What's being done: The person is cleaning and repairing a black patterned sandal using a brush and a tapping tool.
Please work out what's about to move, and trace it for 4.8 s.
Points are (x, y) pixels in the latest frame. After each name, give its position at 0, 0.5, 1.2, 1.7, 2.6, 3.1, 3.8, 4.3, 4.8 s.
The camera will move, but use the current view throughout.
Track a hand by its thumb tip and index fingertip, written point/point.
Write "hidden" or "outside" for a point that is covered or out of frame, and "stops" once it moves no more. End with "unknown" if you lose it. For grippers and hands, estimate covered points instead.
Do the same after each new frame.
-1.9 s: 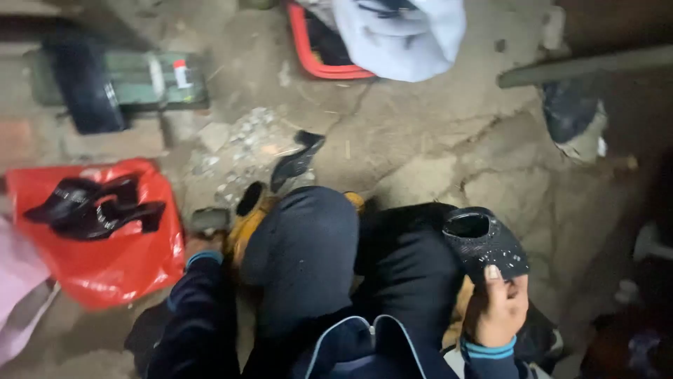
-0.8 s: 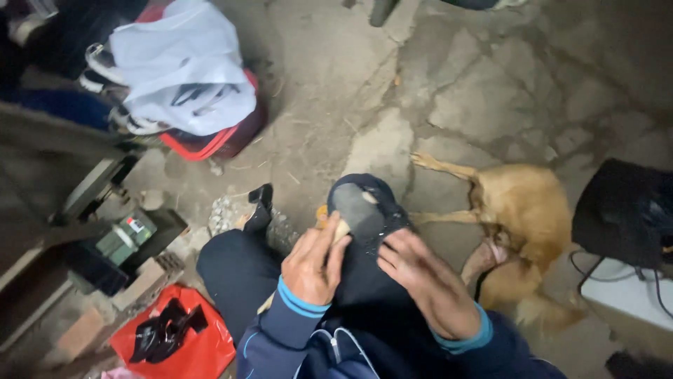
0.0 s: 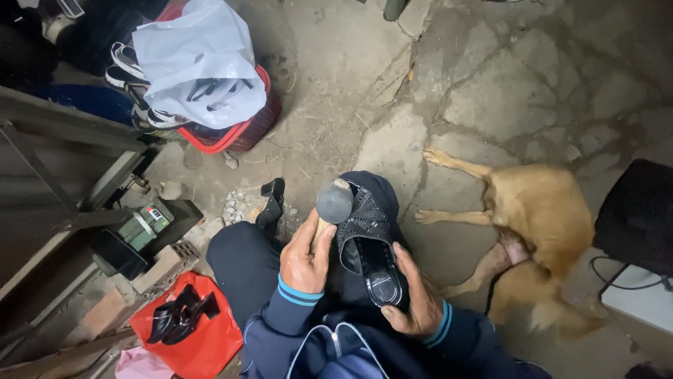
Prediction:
black patterned sandal: (370, 244) (389, 237) (390, 236) (393, 230) (391, 216) (377, 210) (360, 208) (358, 214) (349, 201)
rubber mallet with wooden handle: (332, 208) (314, 211) (320, 209) (321, 187) (320, 194) (320, 195) (324, 189) (312, 193) (338, 208)
left hand: (328, 231)/(319, 206) (310, 236)/(310, 213) (315, 237)/(314, 224) (320, 211)/(311, 186) (316, 218)/(311, 196) (314, 217)/(310, 202) (320, 208)/(319, 191) (300, 223)/(315, 230) (331, 227)/(330, 204)
right hand: (384, 307)/(400, 248) (420, 276)/(422, 232) (435, 275)/(425, 226) (444, 268)/(426, 217) (446, 238)/(428, 199) (416, 231)/(403, 193) (382, 232)/(376, 187) (356, 239)/(378, 180) (352, 273)/(385, 192)

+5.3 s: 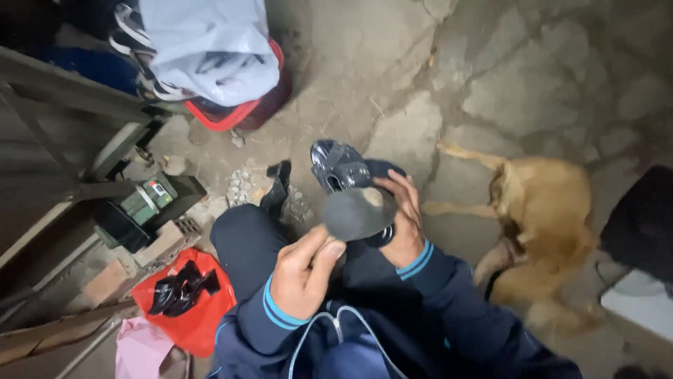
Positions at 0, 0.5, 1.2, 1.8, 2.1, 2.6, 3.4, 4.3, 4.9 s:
black patterned sandal: (347, 181) (348, 174) (368, 171) (376, 172) (376, 168) (380, 174) (405, 196) (401, 232) (409, 225)
rubber mallet with wooden handle: (356, 218) (365, 219) (371, 224) (354, 212) (344, 206) (334, 195) (334, 202) (330, 201) (347, 187)
left hand: (336, 242)/(331, 261) (345, 247)/(345, 227) (358, 253)/(348, 228) (343, 241)/(347, 221) (337, 235)/(343, 249) (328, 222)/(331, 210) (327, 231)/(322, 213) (325, 229)/(316, 205) (339, 216)/(331, 194)
right hand: (364, 217)/(372, 194) (364, 201)/(370, 180) (370, 201)/(383, 178) (376, 202)/(383, 178) (372, 196)/(390, 177) (373, 200)/(400, 175) (396, 225)/(406, 200) (420, 255)/(434, 260) (411, 257)/(428, 234)

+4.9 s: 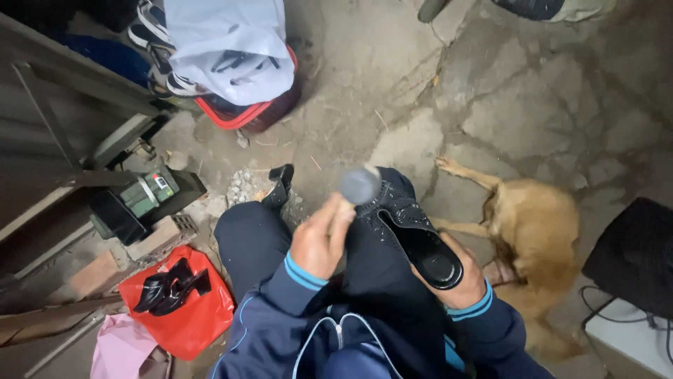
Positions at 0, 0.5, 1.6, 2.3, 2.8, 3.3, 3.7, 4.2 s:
black patterned sandal: (412, 234) (406, 231) (354, 176) (347, 163) (350, 161) (351, 167) (359, 170) (363, 163)
rubber mallet with wooden handle: (357, 191) (366, 182) (373, 188) (366, 201) (359, 202) (353, 209) (337, 218) (333, 204)
left hand: (348, 218)/(341, 197) (351, 208)/(349, 186) (352, 216)/(355, 188) (343, 234)/(345, 205) (341, 236)/(341, 207) (339, 241)/(335, 212) (324, 250)/(335, 265) (321, 236)/(327, 263)
right hand: (413, 265)/(430, 244) (401, 259)/(420, 233) (368, 211)/(376, 185) (361, 198)/(364, 177) (362, 195)/(367, 172) (365, 192)/(362, 177) (362, 197)/(367, 182) (366, 194)/(381, 167)

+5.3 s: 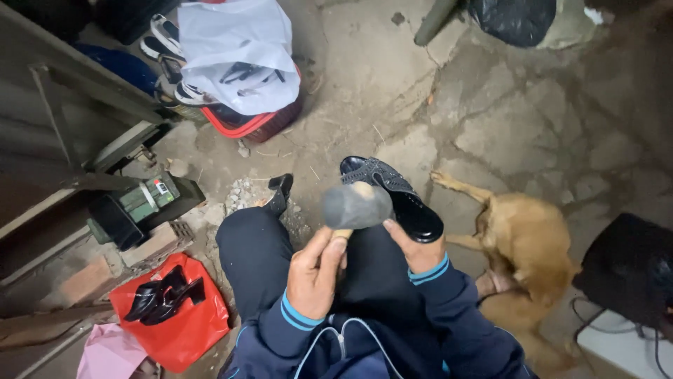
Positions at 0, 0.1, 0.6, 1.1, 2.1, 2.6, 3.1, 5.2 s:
black patterned sandal: (393, 196) (394, 199) (401, 203) (415, 228) (404, 228) (373, 218) (369, 199) hidden
rubber mallet with wooden handle: (354, 211) (368, 216) (342, 208) (354, 222) (354, 186) (350, 173) (380, 227) (214, 277)
left hand: (338, 239)/(345, 257) (354, 245)/(350, 223) (336, 240)/(337, 242) (342, 251)/(336, 219) (351, 208)/(338, 185) (344, 192)/(342, 179) (366, 244)/(365, 225) (260, 274)/(253, 279)
right hand: (386, 221)/(394, 197) (387, 230)/(394, 209) (396, 232)/(404, 208) (408, 255)/(424, 232) (407, 263)/(436, 230) (376, 247)/(395, 207) (386, 243)/(398, 215) unknown

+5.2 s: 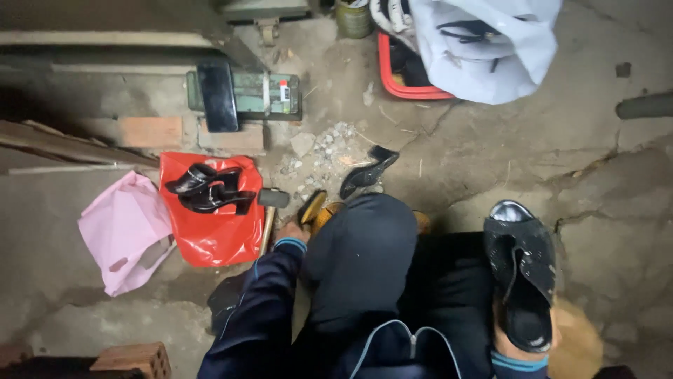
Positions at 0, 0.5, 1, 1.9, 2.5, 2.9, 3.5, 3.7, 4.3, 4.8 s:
black patterned sandal: hidden (552, 290) (566, 305) (536, 294) (510, 274) (532, 272) (538, 266) (524, 253) (522, 260) (534, 282)
yellow shoe brush: (311, 208) (341, 172) (527, 261) (537, 243) (579, 323) (589, 349) (587, 355) outside outside (576, 312)
left hand: (308, 225)/(296, 222) (342, 207)/(324, 177) (500, 296)/(513, 276) (506, 267)/(502, 246) (537, 348)/(541, 329) (554, 366)/(566, 344) (538, 373)/(568, 352) outside outside (533, 336)/(554, 314)

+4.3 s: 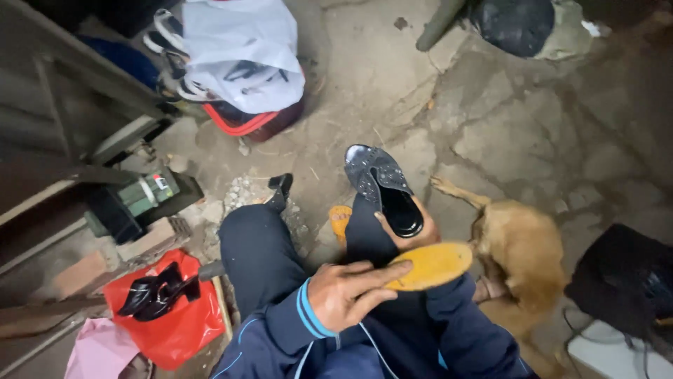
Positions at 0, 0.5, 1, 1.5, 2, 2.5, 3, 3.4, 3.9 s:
black patterned sandal: (383, 189) (392, 198) (391, 193) (385, 192) (363, 216) (370, 222) (374, 229) (377, 228) (383, 192)
yellow shoe brush: (427, 267) (376, 194) (326, 156) (332, 159) (338, 186) (348, 176) (354, 185) (330, 179) (376, 218)
left hand: (384, 284)/(398, 264) (362, 230)/(365, 205) (329, 190)/(327, 169) (332, 193)/(328, 172) (329, 223)/(330, 203) (339, 206)/(339, 192) (330, 212)/(333, 189) (322, 205)/(324, 185) (359, 253)/(363, 234)
right hand: (389, 220)/(404, 203) (377, 221)/(403, 200) (378, 215)/(403, 201) (377, 222)/(400, 199) (389, 216)/(385, 231) (401, 243)/(394, 247) (411, 248)/(399, 255) (409, 253)/(401, 255) (407, 245)/(407, 219)

